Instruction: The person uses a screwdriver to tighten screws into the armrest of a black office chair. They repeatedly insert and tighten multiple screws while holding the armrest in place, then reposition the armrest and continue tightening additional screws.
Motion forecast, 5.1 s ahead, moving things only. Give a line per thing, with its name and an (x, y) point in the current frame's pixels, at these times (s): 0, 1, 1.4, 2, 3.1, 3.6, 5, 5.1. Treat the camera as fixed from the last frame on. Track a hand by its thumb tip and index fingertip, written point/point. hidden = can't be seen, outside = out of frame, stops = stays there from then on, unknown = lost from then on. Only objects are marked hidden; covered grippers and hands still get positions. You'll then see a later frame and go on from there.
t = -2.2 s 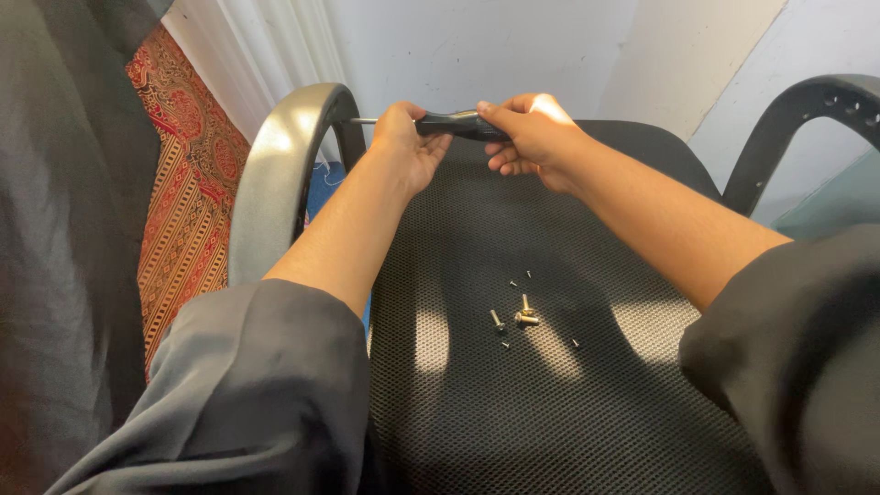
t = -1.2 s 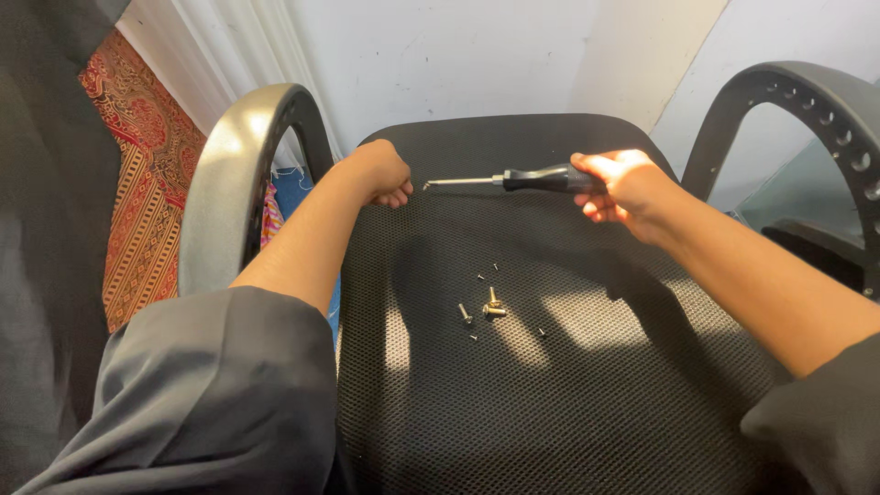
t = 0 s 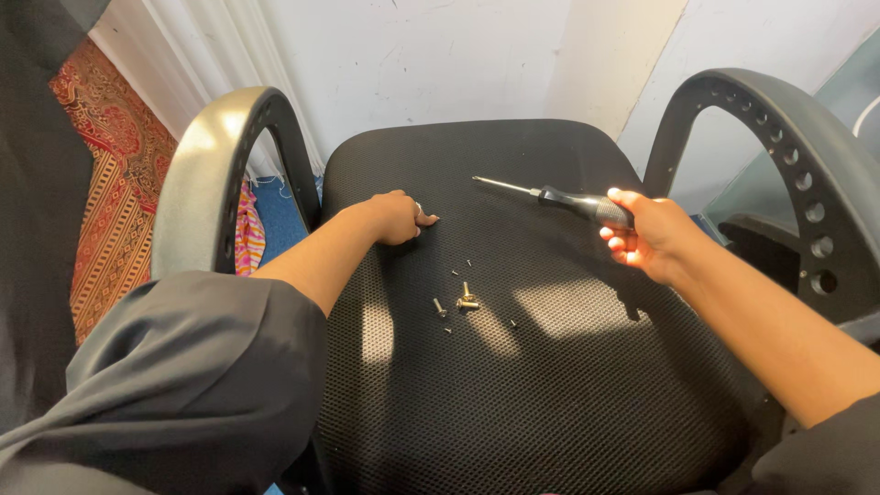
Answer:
black-handled screwdriver: (553, 197) (533, 241) (514, 253) (496, 310) (528, 305) (541, 298) (692, 128) (668, 122)
black office chair: (495, 264) (520, 275) (518, 272) (512, 276) (523, 276) (520, 284) (497, 253) (489, 254)
small metal screw: (449, 218) (479, 234) stops
left hand: (415, 232)/(435, 221) (228, 199)/(181, 166) (190, 208)/(208, 229) (163, 198)/(176, 219) (162, 221)/(190, 240) (163, 212)/(201, 237) (124, 200)/(171, 215) (118, 210)/(165, 223)
right hand: (610, 193)/(608, 215) (549, 261)/(550, 278) (533, 283)/(534, 298) (522, 351)/(526, 362) (549, 346)/(552, 358) (563, 335)/(565, 350) (681, 177)/(698, 164) (663, 166)/(678, 152)

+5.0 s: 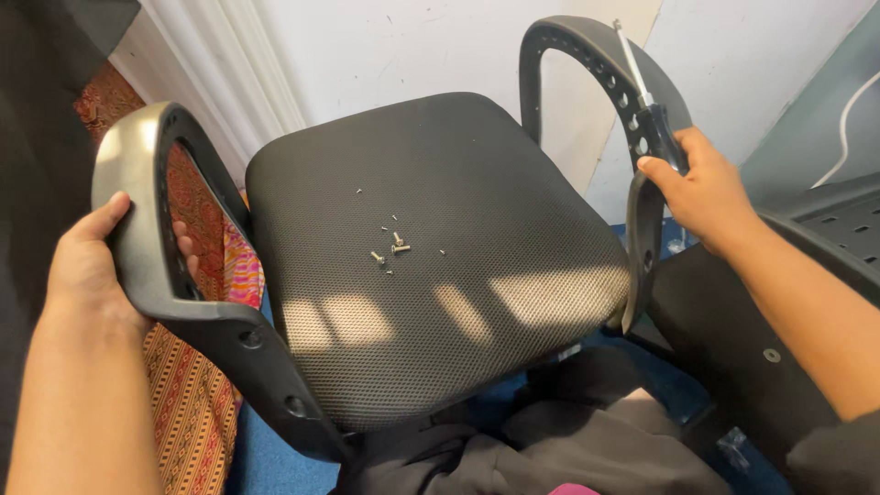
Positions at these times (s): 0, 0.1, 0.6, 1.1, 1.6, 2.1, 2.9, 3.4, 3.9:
black-handled screwdriver: (650, 115) (630, 111) (515, 170) (482, 155) (498, 145) (452, 142) (501, 146) (485, 184) (435, 274)
black office chair: (419, 227) (413, 228) (388, 215) (384, 212) (370, 205) (360, 212) (370, 213) (388, 227) (380, 244)
left hand: (116, 197)/(160, 212) (111, 206)/(155, 219) (147, 248)/(179, 237) (282, 270)/(309, 245) (466, 241)/(463, 249) (425, 328)/(468, 343) (323, 344)/(273, 332) (442, 393)/(388, 369) (431, 373)/(426, 368)
right hand: (642, 164)/(662, 151) (626, 154)/(643, 141) (526, 211)/(534, 202) (496, 211)/(507, 199) (505, 214)/(522, 204) (469, 213)/(484, 197) (537, 209)/(542, 186) (529, 246)/(544, 215) (460, 320)/(481, 302)

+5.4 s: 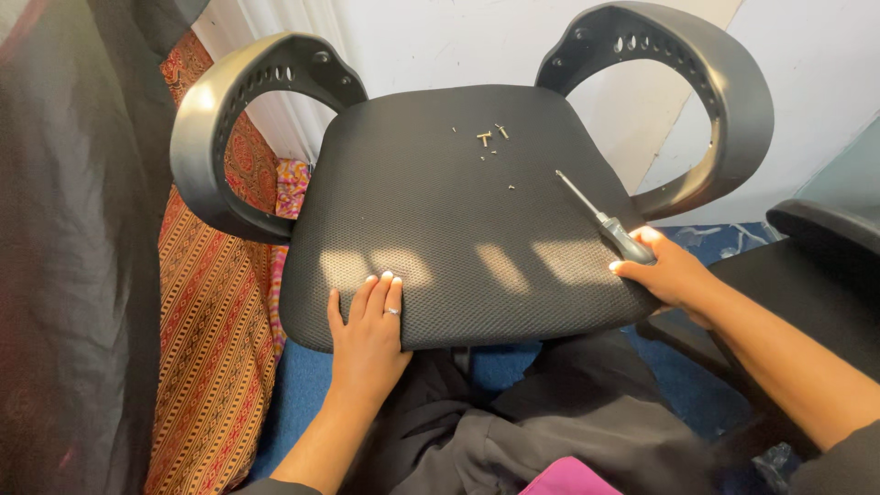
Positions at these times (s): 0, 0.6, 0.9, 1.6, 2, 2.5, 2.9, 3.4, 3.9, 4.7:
black-handled screwdriver: (610, 227) (652, 253) (661, 275) (504, 244) (396, 256) (359, 247) stops
black office chair: (465, 203) (489, 223) (494, 228) (486, 229) (479, 230) stops
left hand: (403, 343)/(395, 278) (423, 382)/(422, 308) (410, 380)/(416, 307) (307, 277)/(265, 274) (303, 251)/(284, 243) (297, 251)/(282, 243) (301, 253)/(285, 240) (303, 252)/(290, 243) (307, 255)/(293, 248) (304, 268)/(278, 272)
right hand: (615, 267)/(622, 251) (651, 291)/(662, 276) (655, 314)/(667, 305) (530, 282)/(532, 256) (417, 277)/(414, 254) (380, 267)/(378, 252) (380, 265)/(382, 250) (381, 256)/(382, 255) (388, 264)/(389, 247) (388, 263)/(375, 240)

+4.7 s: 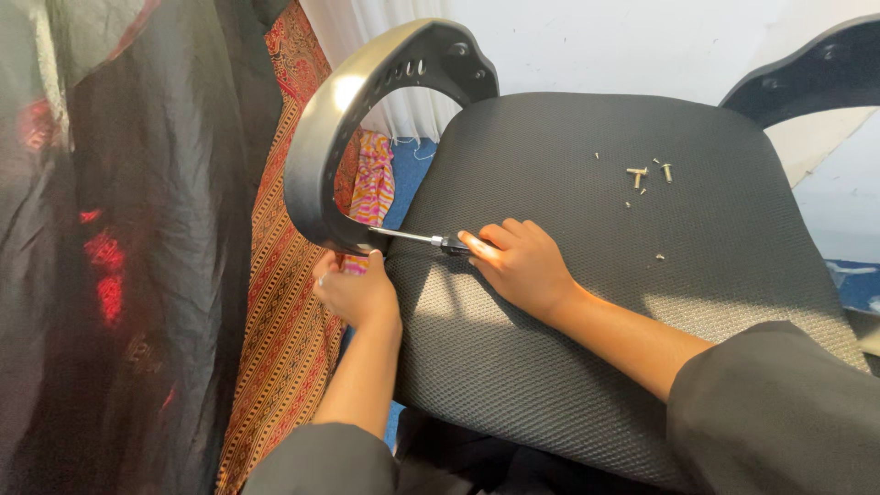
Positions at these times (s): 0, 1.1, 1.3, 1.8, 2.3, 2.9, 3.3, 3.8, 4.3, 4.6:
black-handled screwdriver: (447, 243) (443, 230) (443, 226) (449, 232) stops
left hand: (377, 256)/(350, 257) (414, 221)/(426, 221) (416, 220)/(429, 223) (439, 220)/(442, 222) (431, 218)/(437, 218) (429, 224)/(429, 214) (430, 212)/(443, 222) (430, 222)/(429, 213) (437, 214)/(446, 227) (435, 216)/(444, 224)
right hand: (471, 263)/(460, 238) (501, 230)/(506, 235) (495, 243)/(499, 215) (498, 233)/(512, 201) (500, 241)/(504, 214) (505, 231)/(516, 222) (500, 243)/(508, 217) (500, 230)/(520, 212) (499, 249)/(503, 219) (490, 250)/(504, 211)

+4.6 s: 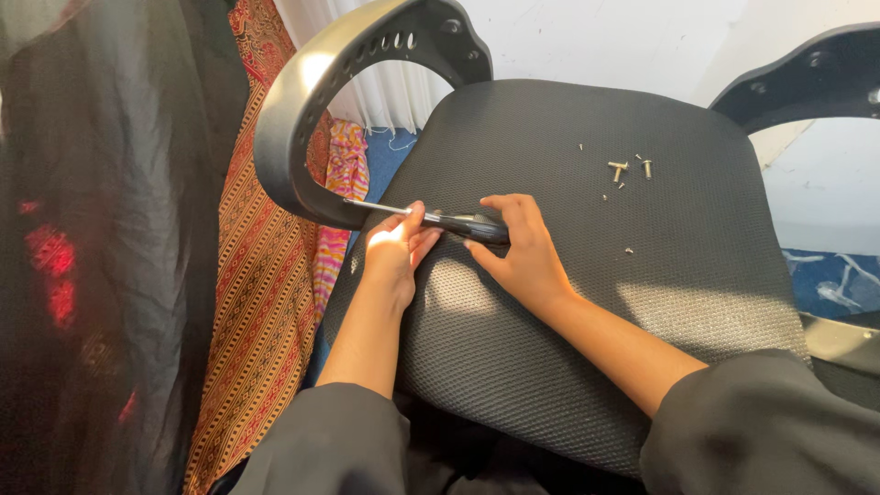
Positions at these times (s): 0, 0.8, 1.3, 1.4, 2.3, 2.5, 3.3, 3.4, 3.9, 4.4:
black-handled screwdriver: (433, 219) (431, 218) (431, 214) (430, 216) (431, 217) (433, 220) (447, 200) (449, 201) (454, 194) (498, 168)
left hand: (417, 205)/(426, 213) (413, 206)/(424, 204) (420, 200)/(430, 214) (419, 199)/(428, 212) (417, 208)/(426, 210) (418, 215)/(424, 205) (391, 207)/(387, 211) (371, 197)/(369, 201) (349, 195)/(348, 198) (438, 200)/(420, 201)
right hand: (471, 240)/(486, 201) (473, 235)/(487, 206) (477, 239)/(480, 210) (476, 242)/(478, 210) (475, 245)/(483, 206) (469, 241)/(479, 207) (483, 224)/(494, 221) (485, 223)/(496, 220) (488, 218)/(498, 220) (528, 200)/(530, 213)

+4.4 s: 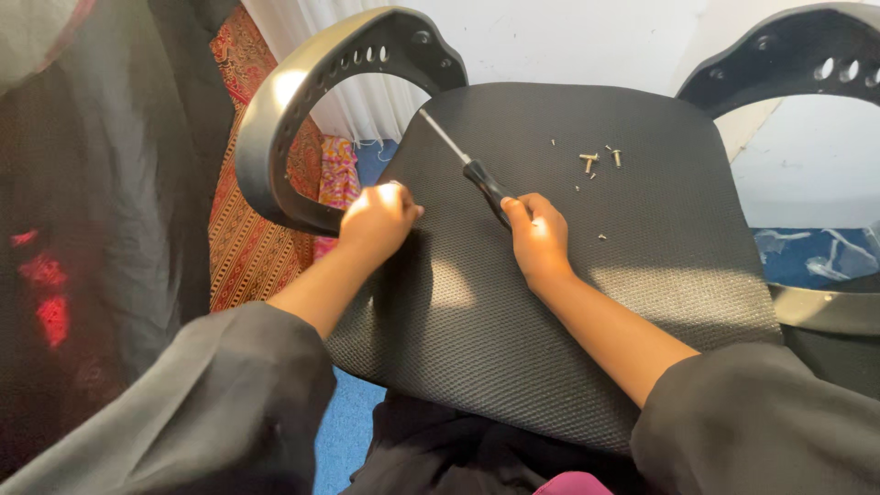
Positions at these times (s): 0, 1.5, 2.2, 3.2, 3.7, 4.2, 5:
black-handled screwdriver: (474, 172) (470, 199) (473, 217) (481, 218) (485, 217) (501, 217) (495, 231)
black office chair: (551, 224) (558, 220) (558, 213) (556, 220) (561, 224) (563, 220) (580, 231)
left hand: (421, 207)/(404, 209) (402, 273)/(328, 279) (407, 294)/(355, 299) (414, 292)/(361, 296) (420, 289)/(357, 294) (439, 294)/(379, 298) (411, 320)/(367, 316)
right hand: (506, 201)/(510, 213) (509, 220)/(515, 220) (513, 231)/(520, 223) (521, 230)/(528, 223) (525, 226)/(532, 220) (540, 227)/(549, 218) (543, 247)/(544, 246)

